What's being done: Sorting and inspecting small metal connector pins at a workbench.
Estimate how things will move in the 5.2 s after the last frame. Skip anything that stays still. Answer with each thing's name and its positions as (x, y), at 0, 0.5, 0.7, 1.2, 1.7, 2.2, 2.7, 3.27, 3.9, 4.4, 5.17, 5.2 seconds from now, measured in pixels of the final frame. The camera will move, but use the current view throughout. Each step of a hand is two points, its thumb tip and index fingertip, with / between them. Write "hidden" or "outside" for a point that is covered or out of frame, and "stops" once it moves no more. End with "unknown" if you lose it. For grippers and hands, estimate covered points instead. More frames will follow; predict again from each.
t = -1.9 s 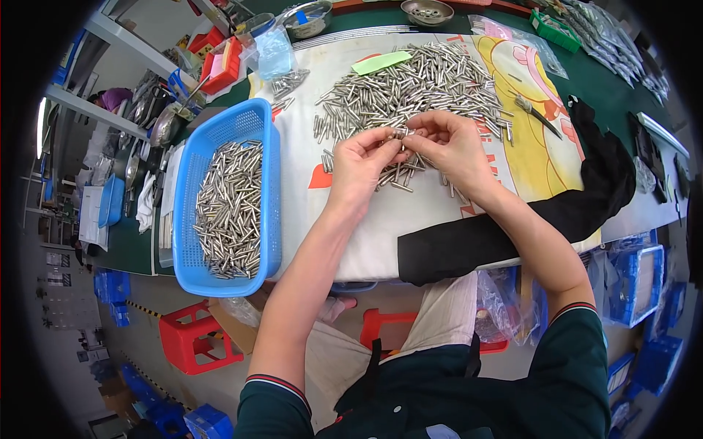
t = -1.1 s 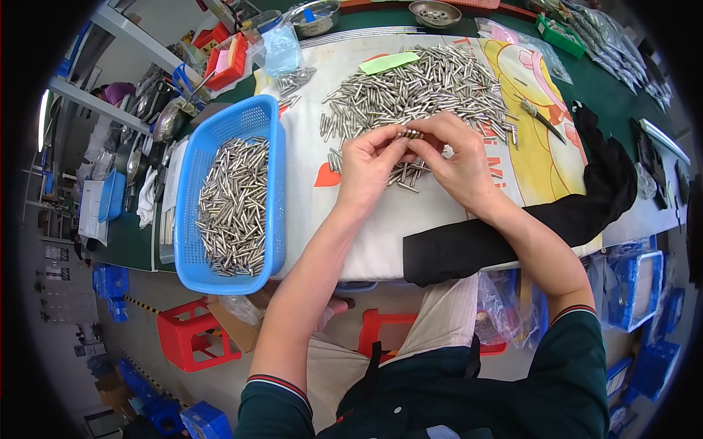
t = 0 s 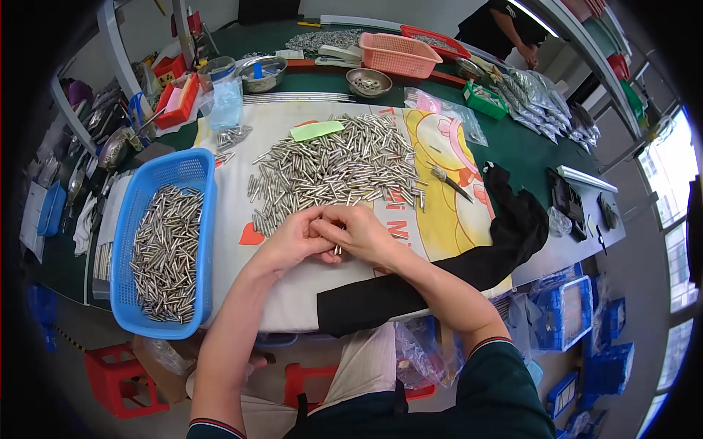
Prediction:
bunch of silver metal pins: (337, 236) (335, 232) (338, 222) (371, 199) (366, 194) (346, 217) (176, 196) hidden hidden hidden hidden hidden
left hand: (334, 240)/(341, 220) (337, 236)/(346, 212) (338, 228)/(347, 205) (318, 203)/(330, 193) (319, 206)/(330, 198) (320, 202)/(327, 199) (292, 185)/(291, 184) (285, 179)/(292, 182) (307, 239)/(301, 235) (306, 245)/(304, 236) stops
right hand: (317, 224)/(321, 227) (322, 212)/(329, 222) (330, 200)/(339, 216) (355, 170)/(367, 202) (358, 170)/(367, 199) (340, 185)/(342, 210) (150, 177)/(175, 174) (344, 186)/(343, 183) (328, 236)/(329, 229) (334, 211)/(335, 204) (341, 214)/(339, 206) (341, 213)/(338, 205)

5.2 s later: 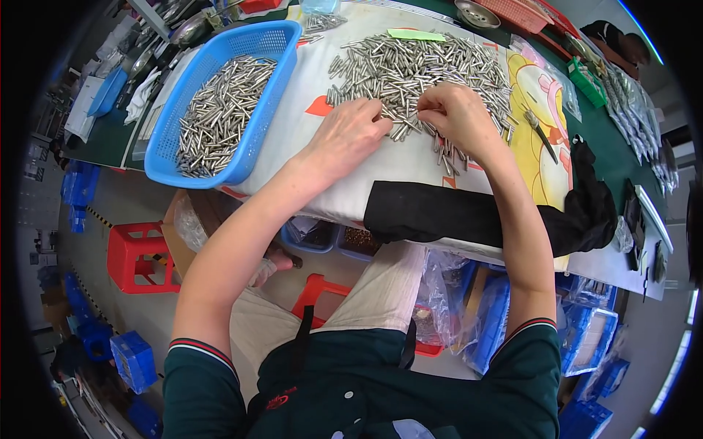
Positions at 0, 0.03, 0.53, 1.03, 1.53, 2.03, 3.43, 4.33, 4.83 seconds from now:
left hand: (372, 134)/(376, 129) (373, 134)/(377, 129) (366, 150)/(369, 148) (360, 156)/(361, 152) (366, 156)/(367, 152) (398, 81)/(400, 82) (414, 87)/(420, 75) (411, 83)/(423, 76) (409, 85)/(421, 90)
right hand: (422, 115)/(422, 108) (423, 115)/(422, 107) (419, 124)/(409, 121) (424, 127)/(422, 126) (412, 130)/(413, 130) (428, 94)/(428, 93) (427, 88)/(428, 73) (424, 88)/(429, 76) (419, 90)/(420, 84)

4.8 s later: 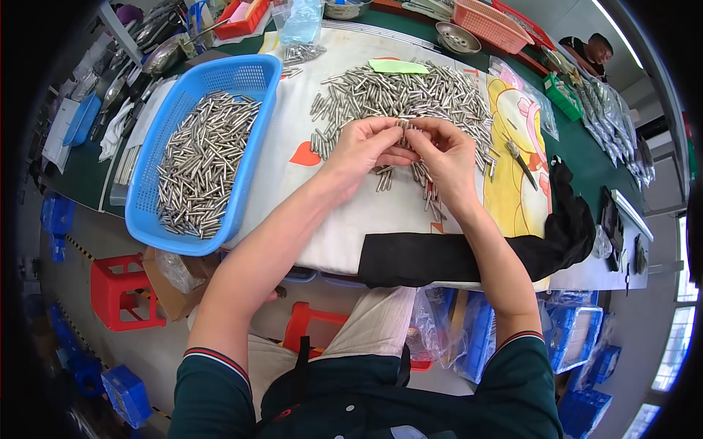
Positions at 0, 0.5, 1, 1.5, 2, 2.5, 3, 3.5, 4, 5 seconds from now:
bunch of silver metal pins: (404, 126) (414, 128) (405, 130) (407, 146) (410, 152) (410, 152) (407, 152) (371, 113) (368, 118) (381, 127)
left hand: (397, 129)/(408, 133) (402, 131)/(417, 124) (398, 131)/(411, 138) (404, 150)/(414, 148) (407, 155)/(419, 157) (408, 153)/(417, 156) (404, 151)/(416, 152) (362, 105)/(377, 105) (368, 105)/(379, 103) (379, 118)/(393, 122)
right hand: (407, 134)/(407, 127) (412, 135)/(424, 129) (408, 134)/(412, 129) (406, 134)/(409, 138) (406, 134)/(406, 134) (405, 134)/(408, 142) (408, 131)/(410, 144) (419, 126)/(420, 130) (402, 167)/(400, 163) (411, 143)/(414, 141)

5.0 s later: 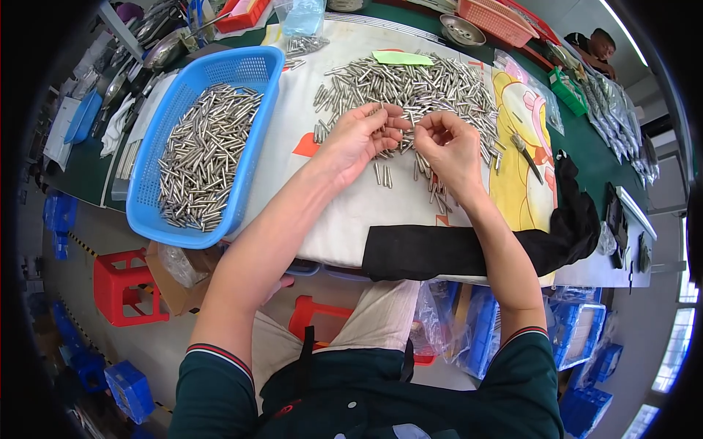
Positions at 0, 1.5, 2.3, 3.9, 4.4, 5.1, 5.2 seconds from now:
bunch of silver metal pins: (383, 119) (410, 137) hidden hidden hidden hidden hidden
left hand: (382, 109)/(396, 113) (409, 140)/(420, 135) (412, 179)/(427, 161) (405, 124)/(414, 123) unknown
right hand: (415, 135)/(418, 132) (419, 117)/(424, 131) (393, 146)/(394, 155) (429, 110)/(440, 132) (427, 112)/(440, 134) (445, 101)/(449, 131) (442, 103)/(447, 132)

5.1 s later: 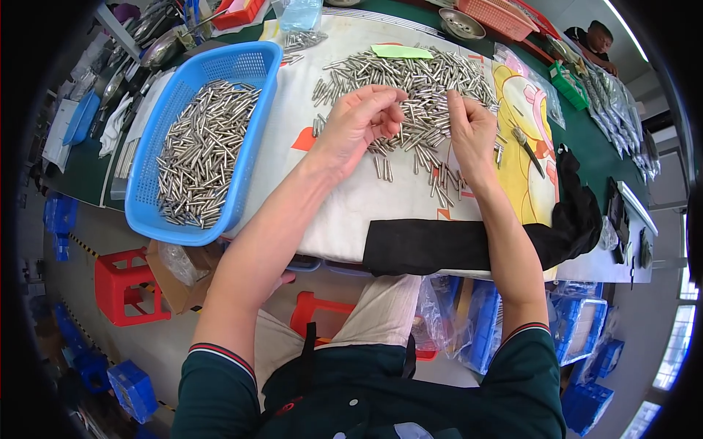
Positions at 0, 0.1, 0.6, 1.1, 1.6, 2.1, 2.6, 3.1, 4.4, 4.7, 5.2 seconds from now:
bunch of silver metal pins: hidden hidden (424, 140) (433, 144) (431, 141) (431, 138) (326, 173) hidden hidden hidden hidden
left hand: (388, 94)/(403, 100) (387, 94)/(402, 99) (425, 142)/(426, 149) (427, 145)/(431, 155) (426, 149)/(432, 156) (421, 139)/(434, 133) (316, 157)/(338, 142) (172, 145)/(172, 135) (366, 173)/(377, 165) stops
right hand: (447, 94)/(451, 124) (444, 96)/(449, 125) (420, 110)/(423, 133) (441, 104)/(432, 137) (447, 107)/(435, 131) (462, 104)/(444, 128) (454, 98)/(451, 118) (429, 149)/(433, 147) (426, 151)/(420, 147) (424, 163)/(423, 160) (410, 157)/(412, 155)

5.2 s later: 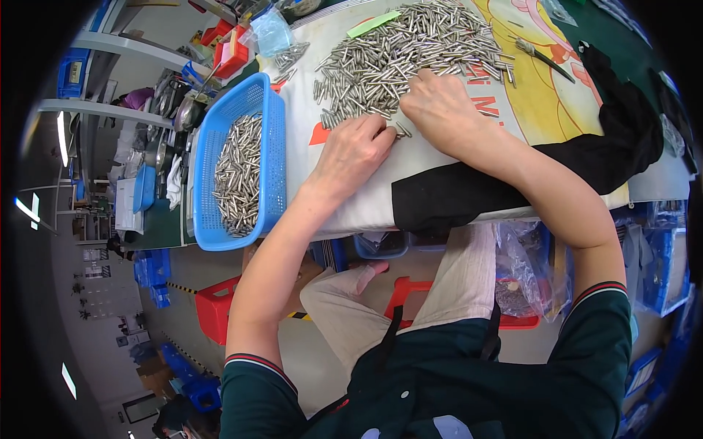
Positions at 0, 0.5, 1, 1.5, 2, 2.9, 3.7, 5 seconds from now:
left hand: (382, 143)/(388, 134) (380, 133)/(377, 131) (393, 122)/(389, 121) (394, 133)/(391, 126) (385, 132)/(386, 127) (380, 132)/(384, 119) (388, 71)/(396, 69) (385, 74)/(388, 61)
right hand: (417, 110)/(420, 108) (411, 104)/(414, 103) (415, 109)/(417, 108) (413, 107)/(415, 105) (411, 104)/(413, 104) (408, 102)/(411, 101) (402, 69)/(403, 65) (401, 76)/(395, 63)

